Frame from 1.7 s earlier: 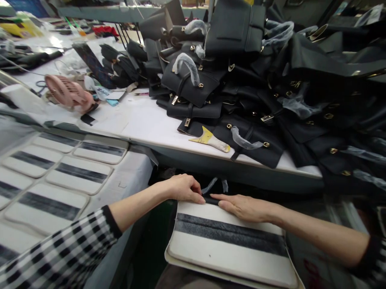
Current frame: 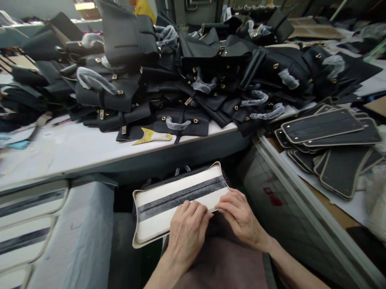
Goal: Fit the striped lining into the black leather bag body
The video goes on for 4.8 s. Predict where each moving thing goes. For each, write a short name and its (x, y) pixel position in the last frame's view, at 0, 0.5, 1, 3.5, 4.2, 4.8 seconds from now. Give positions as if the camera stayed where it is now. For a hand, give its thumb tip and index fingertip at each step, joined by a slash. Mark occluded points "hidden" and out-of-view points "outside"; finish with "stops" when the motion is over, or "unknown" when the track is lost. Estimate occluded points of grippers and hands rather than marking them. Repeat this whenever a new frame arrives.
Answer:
left hand: (208, 213)/(207, 218) (211, 207)/(212, 211) (218, 201)/(218, 207) (219, 201)/(217, 206) (199, 224)/(200, 219) (187, 230)/(192, 219)
right hand: (222, 210)/(217, 211) (227, 203)/(225, 201) (229, 200)/(227, 202) (221, 214)/(217, 209) (222, 223)/(218, 209) (216, 223)/(211, 211)

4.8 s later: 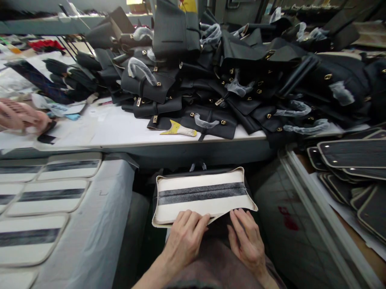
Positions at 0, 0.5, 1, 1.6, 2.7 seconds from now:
left hand: (204, 225)/(211, 216) (205, 213)/(207, 217) (202, 219)/(204, 213) (184, 218)/(185, 222) (159, 223)/(157, 224)
right hand: (232, 228)/(231, 214) (226, 228)/(226, 215) (214, 228)/(213, 215) (212, 232)/(211, 217) (185, 237)/(178, 222)

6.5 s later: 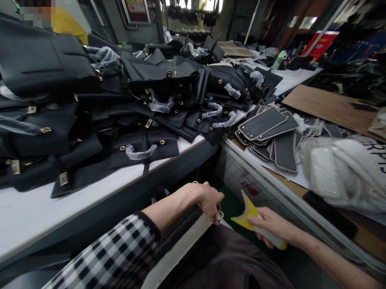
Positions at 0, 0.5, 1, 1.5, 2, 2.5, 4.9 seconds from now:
black leather bag with striped white lining panel: (180, 245) (185, 238) (185, 236) (186, 236) (184, 234) (181, 247) (179, 232)
yellow scraper with taped handle: (257, 222) (238, 231) (227, 232) (221, 231) (210, 224) (208, 236) (201, 177)
left hand: (216, 224)/(221, 209) (219, 217)/(218, 207) (217, 213)/(221, 210) (215, 213)/(219, 208) (213, 209)/(215, 202) (222, 217)/(210, 201) (194, 188)/(188, 200)
right hand: (243, 215)/(243, 220) (227, 219)/(232, 235) (221, 219)/(224, 239) (218, 216)/(218, 240) (209, 209)/(209, 238) (209, 214)/(202, 242) (196, 179)/(202, 190)

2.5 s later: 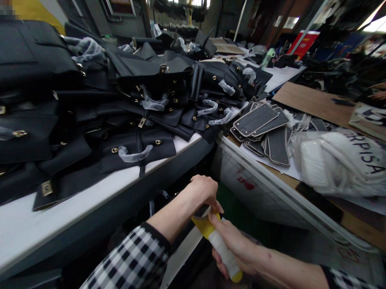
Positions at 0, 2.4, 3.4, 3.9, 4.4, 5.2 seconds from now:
black leather bag with striped white lining panel: (186, 250) (183, 235) (185, 231) (185, 230) (184, 236) (167, 251)
yellow scraper with taped handle: (215, 237) (202, 176) (206, 176) (207, 180) (209, 187) (138, 238)
left hand: (225, 216)/(212, 199) (195, 188)/(190, 201) (194, 188)/(195, 184) (194, 186)/(194, 192) (195, 188)/(193, 196) (97, 278)/(120, 272)
right hand: (212, 213)/(207, 242) (196, 178)/(202, 188) (189, 178)/(198, 174) (189, 177)/(200, 177) (191, 181)/(201, 183) (106, 245)/(136, 233)

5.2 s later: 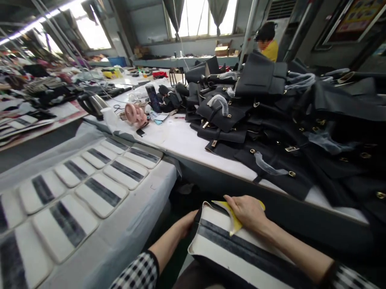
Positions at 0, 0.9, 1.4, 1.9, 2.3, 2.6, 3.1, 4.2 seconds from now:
black leather bag with striped white lining panel: (241, 250) hidden hidden (228, 242) (230, 239) (233, 242) (239, 248) (238, 244)
yellow scraper with taped handle: (236, 215) (209, 201) (208, 201) (209, 202) (210, 203) (210, 204) (213, 210) (222, 218)
right hand: (227, 196)/(232, 210) (194, 191)/(206, 196) (192, 193)/(205, 197) (192, 196)/(204, 197) (192, 197)/(203, 197) (192, 198)/(204, 199) (195, 201)/(207, 203) (208, 202)/(219, 210)

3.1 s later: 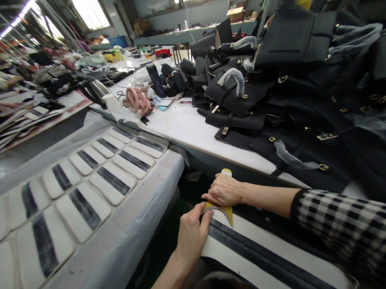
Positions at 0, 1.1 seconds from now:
yellow scraper with taped handle: (224, 207) (234, 217)
left hand: (211, 211)/(210, 205) (215, 204)/(220, 198)
right hand: (204, 197)/(218, 199) (219, 199)/(231, 207)

